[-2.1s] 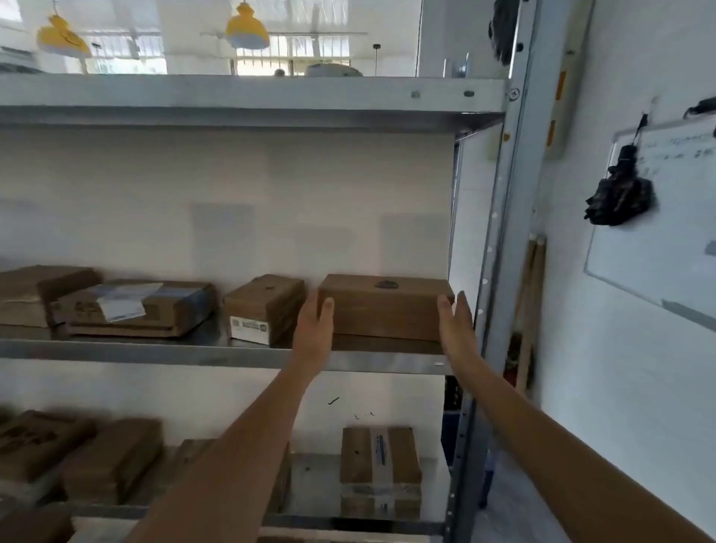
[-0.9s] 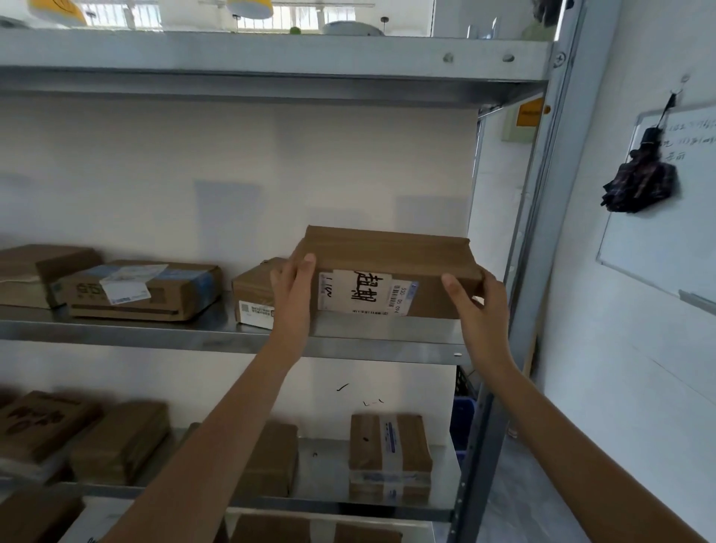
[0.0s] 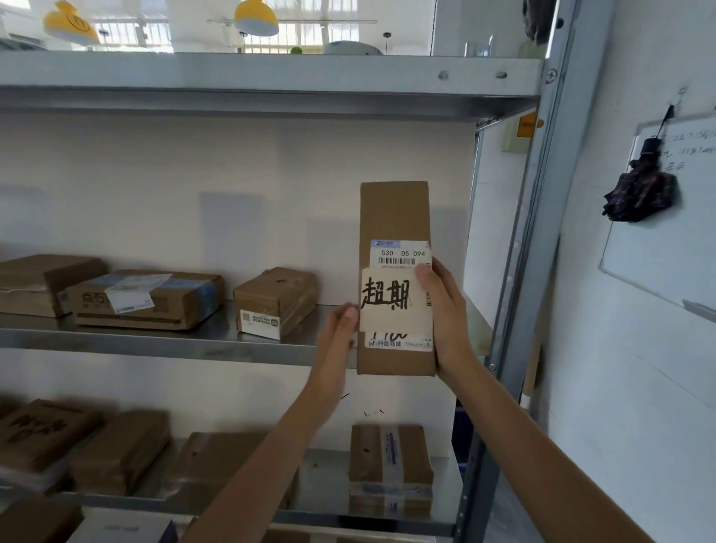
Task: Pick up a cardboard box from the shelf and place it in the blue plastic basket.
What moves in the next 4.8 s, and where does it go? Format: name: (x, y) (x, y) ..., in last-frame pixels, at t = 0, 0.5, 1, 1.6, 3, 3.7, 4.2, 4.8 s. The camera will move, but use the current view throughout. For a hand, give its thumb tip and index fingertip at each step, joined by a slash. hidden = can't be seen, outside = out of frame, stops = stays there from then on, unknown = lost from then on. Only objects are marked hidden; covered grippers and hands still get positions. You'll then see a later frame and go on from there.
long cardboard box with handwritten label: (396, 278) (397, 283) (477, 323) (702, 427) hidden outside outside outside
left hand: (353, 308)/(363, 307) (358, 298)/(384, 292) (438, 348)/(470, 347) (619, 433)/(669, 447) outside outside outside outside
right hand: (416, 270)/(418, 256) (418, 274)/(422, 260) (531, 337)/(526, 317) outside unknown

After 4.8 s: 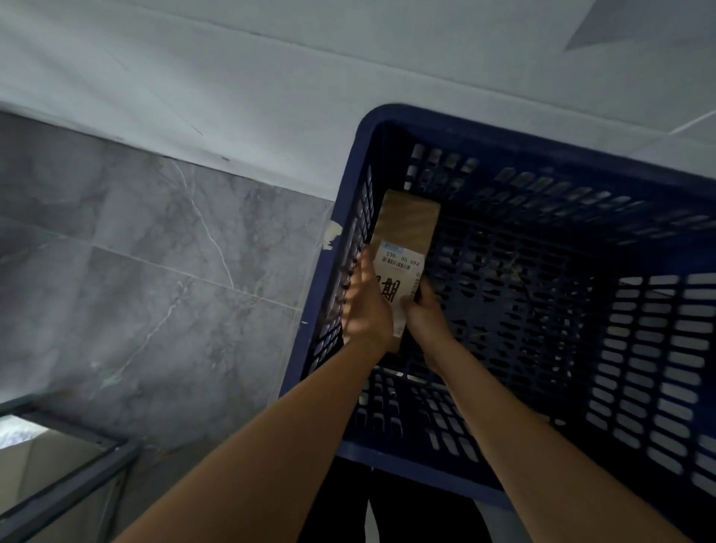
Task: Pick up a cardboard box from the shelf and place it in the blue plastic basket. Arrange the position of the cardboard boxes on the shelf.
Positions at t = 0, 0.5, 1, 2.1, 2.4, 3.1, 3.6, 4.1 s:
left hand: (373, 288)/(362, 243) (306, 238)/(320, 54) unknown
right hand: (405, 297)/(409, 271) (580, 183)/(600, 72) unknown

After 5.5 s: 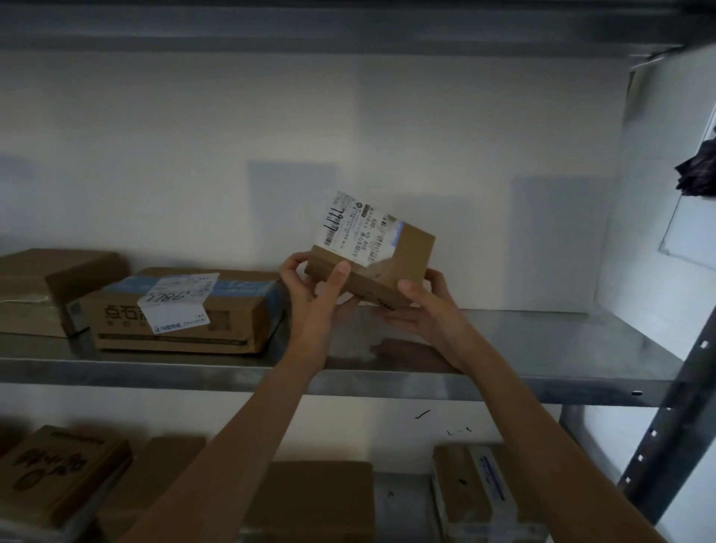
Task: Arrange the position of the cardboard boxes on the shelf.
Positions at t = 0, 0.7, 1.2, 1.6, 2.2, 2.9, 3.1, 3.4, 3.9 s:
small narrow cardboard box with white label: (370, 251) (402, 273) (415, 270) (367, 251) (383, 311) (408, 310) stops
flat cardboard box with blue tape: (182, 310) (182, 310) (182, 310) (182, 310) (182, 310) (182, 310) (182, 310) (197, 311) (188, 280)
left hand: (344, 265)/(319, 253) (342, 266)/(364, 262) (353, 274)/(366, 254) (311, 255)/(336, 243) (322, 266)/(355, 296) (292, 248)/(312, 248) (157, 231)/(173, 223) (119, 284)/(113, 274) (89, 308)/(72, 269)
right hand: (394, 286)/(402, 271) (452, 256)/(425, 269) (455, 257)/(425, 253) (407, 282)/(414, 252) (417, 272)/(416, 311) (496, 242)/(487, 234) (299, 243)/(308, 235) (245, 288)/(269, 296) (245, 314)/(264, 277)

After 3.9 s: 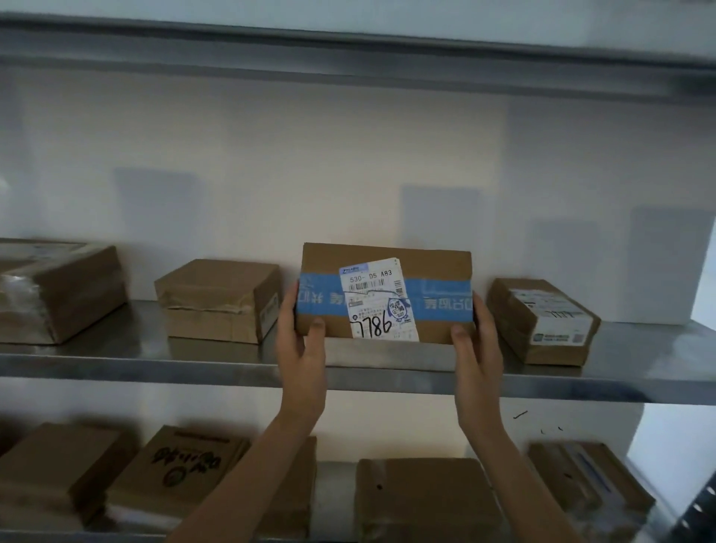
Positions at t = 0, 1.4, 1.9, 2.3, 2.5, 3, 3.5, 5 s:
flat cardboard box with blue tape: (385, 294) (384, 302) (391, 323) (416, 322) stops
small squarish cardboard box with shipping label: (219, 300) (219, 300) (219, 300) (219, 300) (231, 301) (223, 280) (220, 290) (236, 296)
left hand: (317, 319)/(298, 284) (306, 296)/(324, 302) (309, 295)/(326, 302) (161, 269)/(157, 266) (166, 268)/(196, 280) (140, 273)/(169, 272) (155, 281)/(178, 279) (138, 277)/(176, 272)
right hand: (455, 326)/(471, 294) (438, 307)/(475, 276) (438, 348)/(466, 318) (241, 297)/(268, 271) (234, 289)/(251, 289) (234, 291)/(257, 273) (237, 305)/(252, 280) (257, 299)/(289, 295)

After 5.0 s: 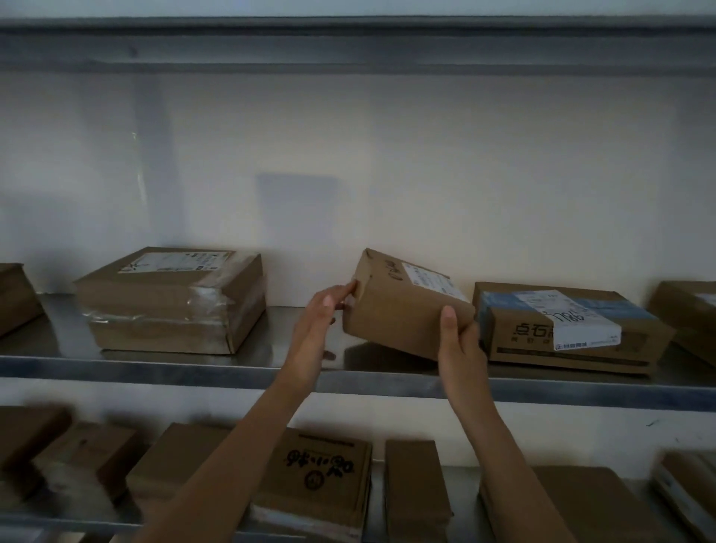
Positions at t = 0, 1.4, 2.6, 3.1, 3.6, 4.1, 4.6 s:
small squarish cardboard box with shipping label: (407, 305) (429, 307) stops
large cardboard box with clear tape: (173, 300) (199, 297) (171, 297) (157, 295) (174, 306) (167, 301) (167, 301)
cardboard box with yellow tape and pink note: (16, 297) (16, 297) (16, 297) (16, 297) (16, 297) (16, 297) (55, 306)
left hand: (332, 288)/(349, 280) (64, 283)/(81, 267) outside/(49, 251) (31, 284)/(76, 276) (56, 294)/(101, 286) outside outside
right hand: (446, 309)/(452, 302) (181, 291)/(209, 281) (185, 284)/(201, 286) (135, 303)/(174, 258) (187, 318)/(218, 280) (67, 322)/(96, 283) outside

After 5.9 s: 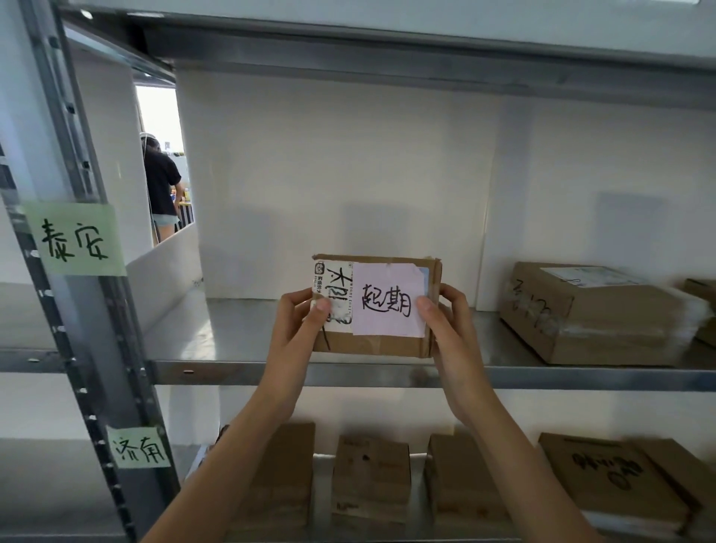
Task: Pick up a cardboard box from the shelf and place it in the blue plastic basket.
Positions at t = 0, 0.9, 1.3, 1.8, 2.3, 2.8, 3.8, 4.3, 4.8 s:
cardboard box with yellow tape and pink note: (375, 306) (618, 350) outside outside outside outside outside outside outside
left hand: (327, 304)/(324, 295) (560, 342)/(554, 311) outside outside outside outside outside outside outside
right hand: (420, 304)/(424, 284) (708, 377)/(714, 345) outside outside outside outside unknown

